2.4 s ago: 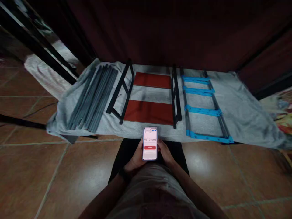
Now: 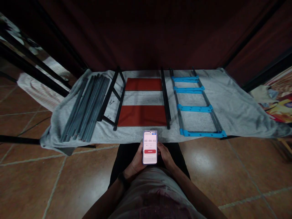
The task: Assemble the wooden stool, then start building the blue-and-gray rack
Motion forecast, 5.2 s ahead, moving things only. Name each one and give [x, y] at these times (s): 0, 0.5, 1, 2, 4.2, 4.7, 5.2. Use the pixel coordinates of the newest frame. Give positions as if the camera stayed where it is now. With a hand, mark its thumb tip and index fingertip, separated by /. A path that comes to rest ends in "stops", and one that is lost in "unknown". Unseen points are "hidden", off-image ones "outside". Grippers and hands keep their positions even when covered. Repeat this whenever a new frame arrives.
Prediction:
smartphone: [150, 147] [152, 147] [157, 147] [159, 147] [156, 149] stops
left hand: [147, 141]/[155, 143] [147, 141]/[155, 142] [150, 141]/[159, 142] [154, 141]/[160, 143] unknown
right hand: [158, 144]/[154, 148] [160, 144]/[155, 142] [165, 145]/[160, 143] [166, 145]/[161, 142] [163, 147]/[159, 145] stops

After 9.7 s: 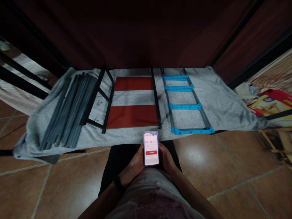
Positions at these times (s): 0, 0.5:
smartphone: [151, 148] [163, 148]
left hand: [147, 142]/[154, 145] [157, 141]/[166, 142]
right hand: [159, 145]/[154, 144] [171, 145]/[167, 143]

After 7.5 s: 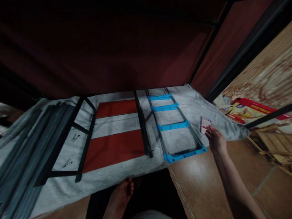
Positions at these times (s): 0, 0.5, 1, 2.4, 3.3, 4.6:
black metal side frame: [75, 131] [75, 131] [82, 134] [82, 134] [78, 135] [72, 137]
right hand: [210, 131]/[209, 128] [152, 158]/[150, 150] [149, 154]/[152, 154] [151, 153]/[152, 153] [157, 154]/[153, 151] [151, 151]/[152, 154]

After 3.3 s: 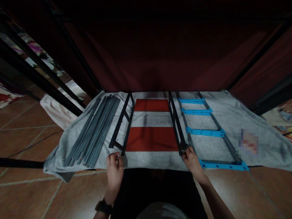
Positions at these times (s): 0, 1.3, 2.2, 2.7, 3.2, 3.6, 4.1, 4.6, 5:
red-brown wooden board: [151, 139] [151, 138] [152, 145] [153, 147] [150, 146] [151, 146] [148, 148] [152, 147] [154, 146]
left hand: [121, 156]/[121, 153] [158, 130]/[156, 124] [161, 144]/[160, 142] [161, 146]/[160, 144] [161, 146]/[161, 143] [161, 146]/[161, 142] [137, 159]/[140, 157] [119, 154]/[123, 152] [120, 154]/[124, 152]
right hand: [185, 153]/[181, 149] [180, 148]/[180, 151] [181, 150]/[181, 152] [181, 151]/[180, 151] [181, 153]/[180, 145] [192, 152]/[194, 139] [169, 146]/[166, 142] [170, 146]/[169, 142] [175, 145]/[173, 141]

